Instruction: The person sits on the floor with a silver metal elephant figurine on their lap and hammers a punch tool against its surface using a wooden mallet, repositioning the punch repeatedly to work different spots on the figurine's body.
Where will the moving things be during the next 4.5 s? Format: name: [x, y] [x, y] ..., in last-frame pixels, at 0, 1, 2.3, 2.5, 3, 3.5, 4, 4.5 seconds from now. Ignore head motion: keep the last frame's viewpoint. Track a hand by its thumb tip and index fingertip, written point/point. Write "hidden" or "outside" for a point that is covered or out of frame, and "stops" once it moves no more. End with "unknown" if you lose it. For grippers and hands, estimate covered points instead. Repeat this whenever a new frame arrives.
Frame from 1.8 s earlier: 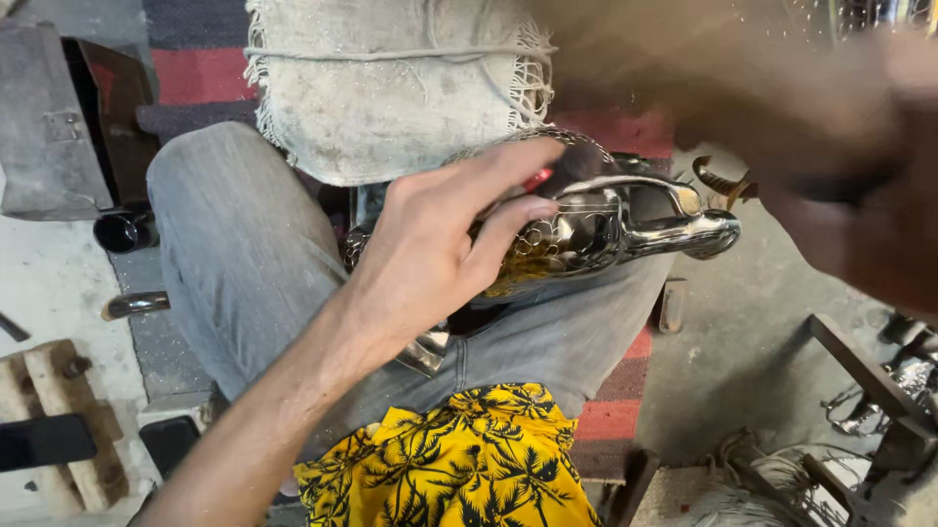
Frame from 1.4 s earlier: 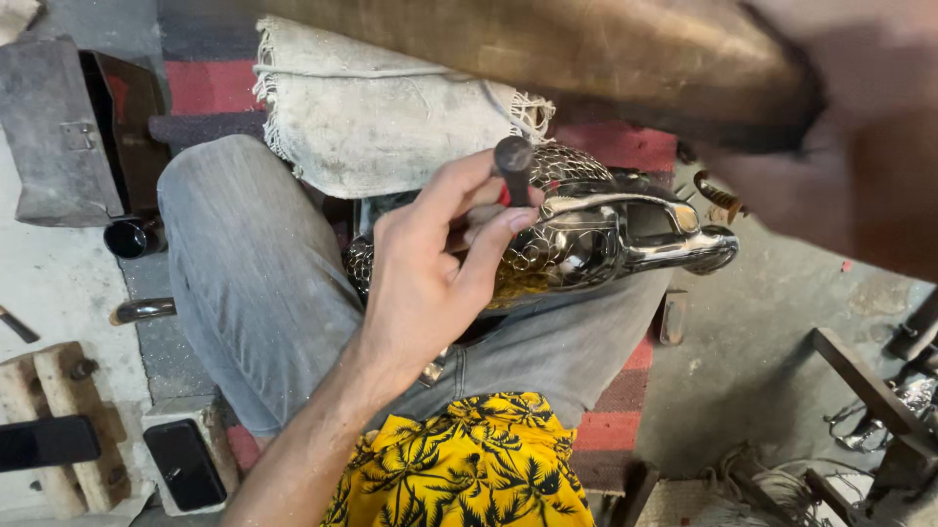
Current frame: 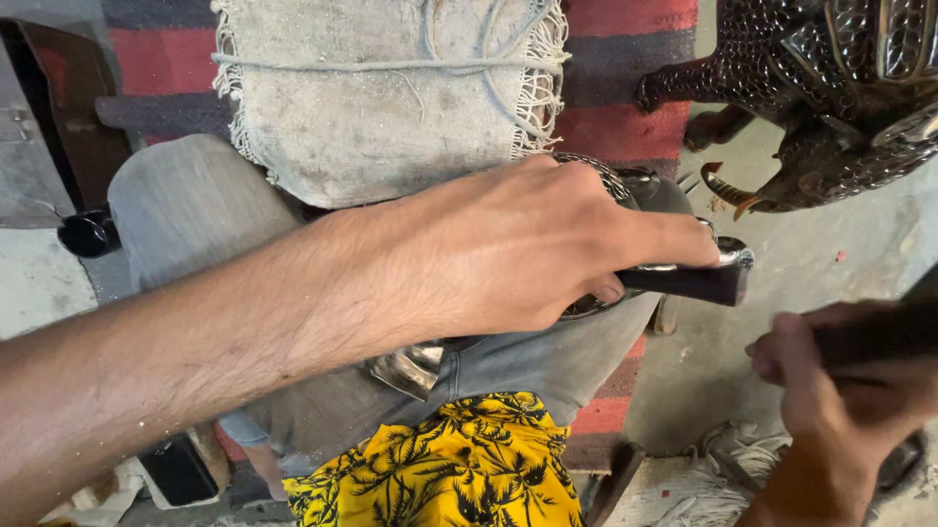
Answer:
wooden mallet: [887, 337] [844, 463] [858, 304] [872, 246] [583, 142] [891, 206] [903, 310] [867, 351]
dark metal punch with red band: [674, 281] [647, 355] [617, 273] [593, 247] [493, 229] [575, 231] [606, 254] [626, 295]
left hand: [594, 270]/[705, 242] [568, 304]/[647, 334] [542, 270]/[642, 240] [555, 281]/[604, 210] [503, 256]/[488, 207] [550, 276]/[584, 201] [558, 286]/[620, 228] [538, 281]/[648, 278]
right hand: [777, 325]/[791, 344] [711, 358]/[786, 380] [748, 300]/[753, 320] [776, 271]/[786, 281] [753, 198]/[741, 145] [726, 263]/[750, 238] [770, 289]/[780, 315] [757, 321]/[780, 331]

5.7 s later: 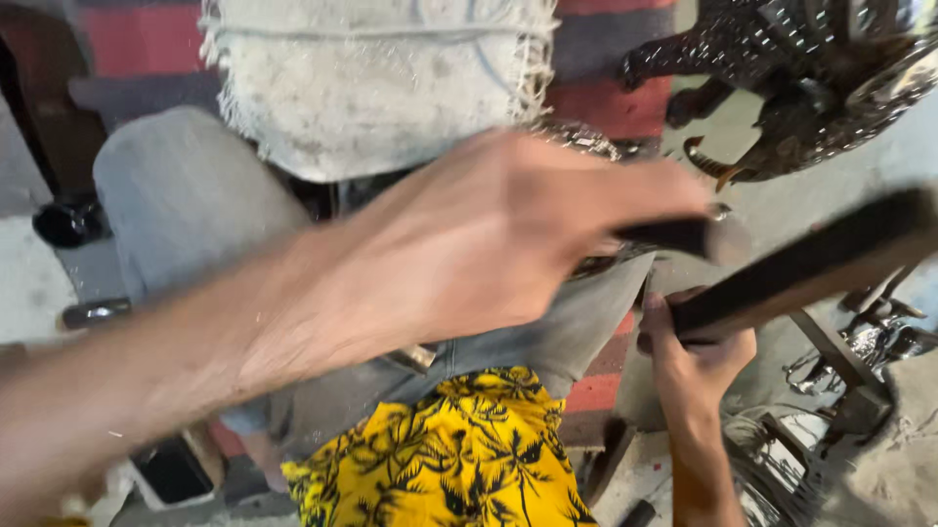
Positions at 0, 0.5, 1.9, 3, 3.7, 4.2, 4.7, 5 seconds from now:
wooden mallet: [806, 266] [864, 138] [793, 223] [623, 205] [669, 172] [746, 231] [771, 286] [739, 270]
dark metal punch with red band: [667, 234] [603, 195] [683, 181] [640, 209] [665, 204] [680, 209] [694, 228] [687, 254]
left hand: [595, 243]/[724, 212] [571, 239]/[613, 162] [648, 215]/[697, 155] [631, 233]/[671, 169] [624, 238]/[666, 183] [634, 233]/[690, 196] [594, 231]/[699, 218] [623, 239]/[689, 249]
right hand: [656, 301]/[675, 308] [763, 249]/[777, 254] [722, 255]/[744, 246] [686, 262]/[698, 245] [685, 258]/[712, 241] [670, 293]/[687, 284] [702, 285]/[727, 280] [645, 310]/[666, 323]

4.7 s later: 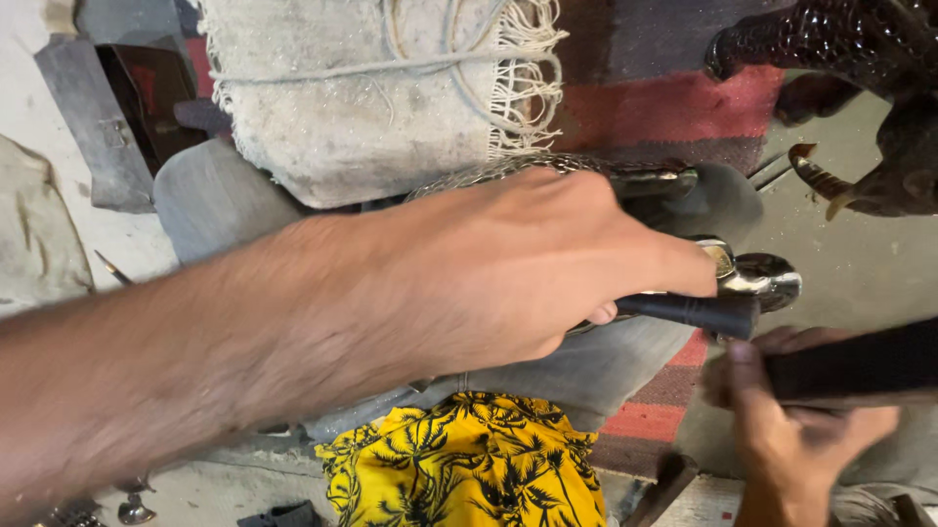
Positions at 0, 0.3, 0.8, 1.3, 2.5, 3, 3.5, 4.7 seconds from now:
wooden mallet: [857, 369] [828, 330] [860, 372] [929, 381] [846, 107] [920, 150] outside [826, 400]
dark metal punch with red band: [686, 310] [676, 340] [671, 342] [661, 310] [516, 242] [563, 239] [641, 278] [644, 362]
left hand: [557, 296]/[700, 295] [592, 310]/[686, 330] [586, 314]/[685, 326] [571, 292]/[692, 286] [520, 286]/[501, 227] [550, 289]/[558, 201] [591, 313]/[652, 244] [540, 319]/[644, 345]
right hand: [755, 349]/[794, 348] [688, 358]/[711, 380] [703, 355]/[701, 374] [824, 338]/[876, 346] [827, 218]/[862, 152] [782, 246]/[794, 177] [830, 273]/[860, 277] [681, 358]/[695, 367]

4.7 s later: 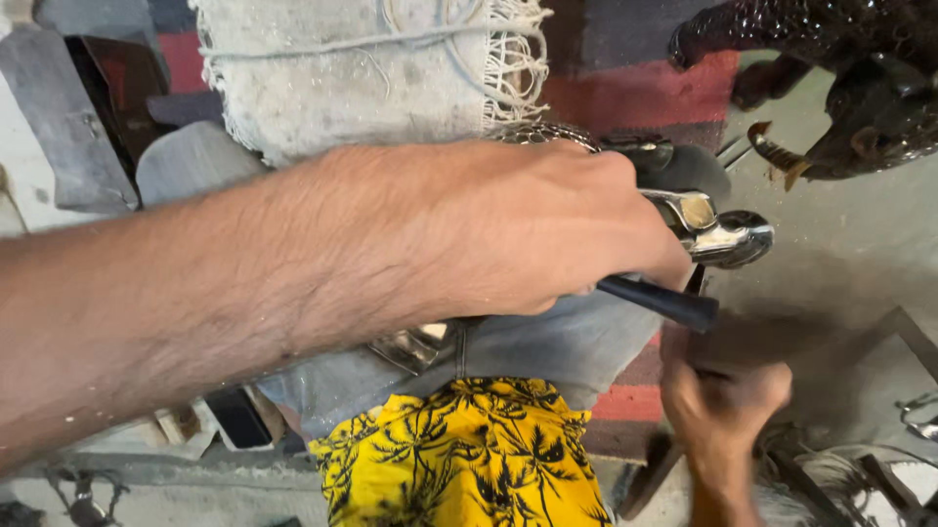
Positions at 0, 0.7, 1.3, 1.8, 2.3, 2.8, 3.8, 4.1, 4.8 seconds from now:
wooden mallet: [806, 344] [653, 117] [918, 190] [886, 240] [818, 379] [783, 318] [751, 142] [668, 128] [797, 140]
dark metal punch with red band: [655, 300] [566, 204] [625, 205] [635, 243] [632, 320] [638, 247] [614, 250] [581, 243] [584, 223]
left hand: [554, 271]/[653, 286] [551, 246]/[565, 176] [583, 249]/[630, 175] [583, 266]/[654, 215] [562, 298]/[664, 320] [591, 267]/[679, 235] [562, 272]/[629, 219] [551, 270]/[585, 210] [557, 267]/[578, 205]
right hand: [673, 322]/[686, 328] [776, 190]/[822, 156] [769, 226]/[785, 238] [743, 269]/[774, 266] [682, 317]/[692, 328] [635, 303]/[657, 305] [770, 254]/[779, 270] [789, 241]/[802, 248] [751, 214]/[785, 157]

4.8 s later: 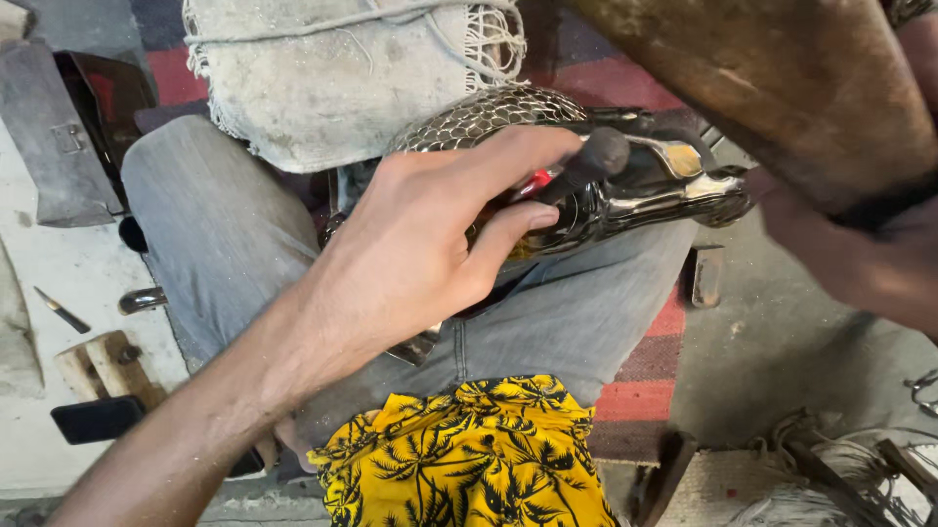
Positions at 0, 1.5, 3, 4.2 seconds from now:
wooden mallet: [777, 88] hidden [716, 48] outside
dark metal punch with red band: [575, 167] [501, 42] [538, 153] [544, 90]
left hand: [551, 219]/[567, 146] [482, 130]/outside [501, 175]/[545, 111] [512, 156]/[546, 49]
right hand: [740, 168]/[767, 107] [618, 323]/[646, 325] [836, 155]/[874, 127] [796, 200]/[823, 197]

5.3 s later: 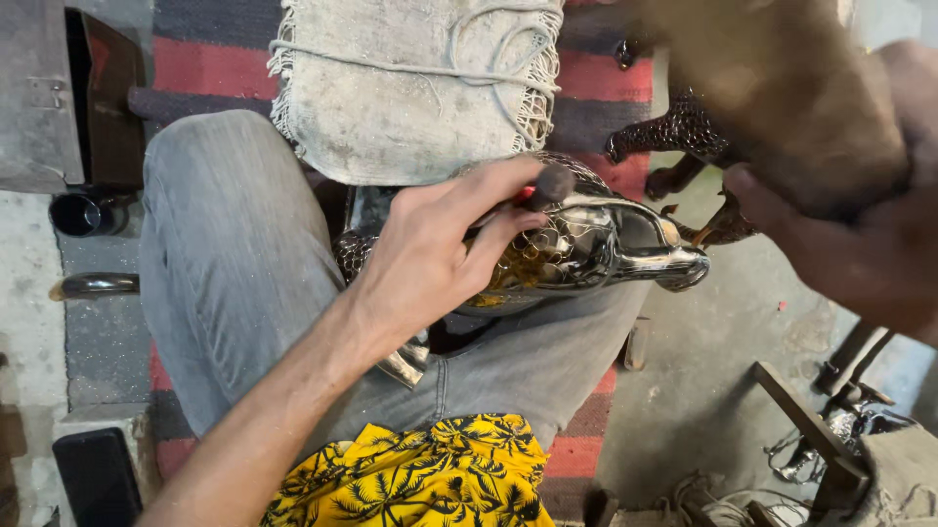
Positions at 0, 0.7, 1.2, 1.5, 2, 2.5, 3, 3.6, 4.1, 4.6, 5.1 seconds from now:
wooden mallet: [777, 95] [461, 81] [603, 75] [572, 122] [782, 108] [850, 338] [770, 336] [846, 241] [843, 301] [751, 222] [706, 195]
dark metal punch with red band: [542, 190] [482, 172] [529, 172] [535, 185] [594, 191] [620, 257] [627, 291] [633, 222] [632, 233] [623, 228] [594, 220]
left hand: [527, 215]/[538, 161] [509, 206]/[488, 176] [529, 215]/[523, 152] [533, 217]/[525, 171] [560, 226]/[601, 162] [563, 248]/[641, 240] [559, 247]/[630, 274] [578, 230]/[647, 198] [553, 220]/[644, 210] [563, 225]/[637, 202] [554, 233]/[608, 192]
right hand: [748, 179]/[788, 124] [676, 146]/[654, 88] [719, 182]/[729, 102] [732, 191]/[728, 118] [751, 245]/[769, 211] [702, 318]/[713, 324] [673, 343]/[682, 348] [728, 317]/[738, 326] [731, 307]/[756, 317] [722, 278]/[745, 294] [724, 254]/[775, 260]

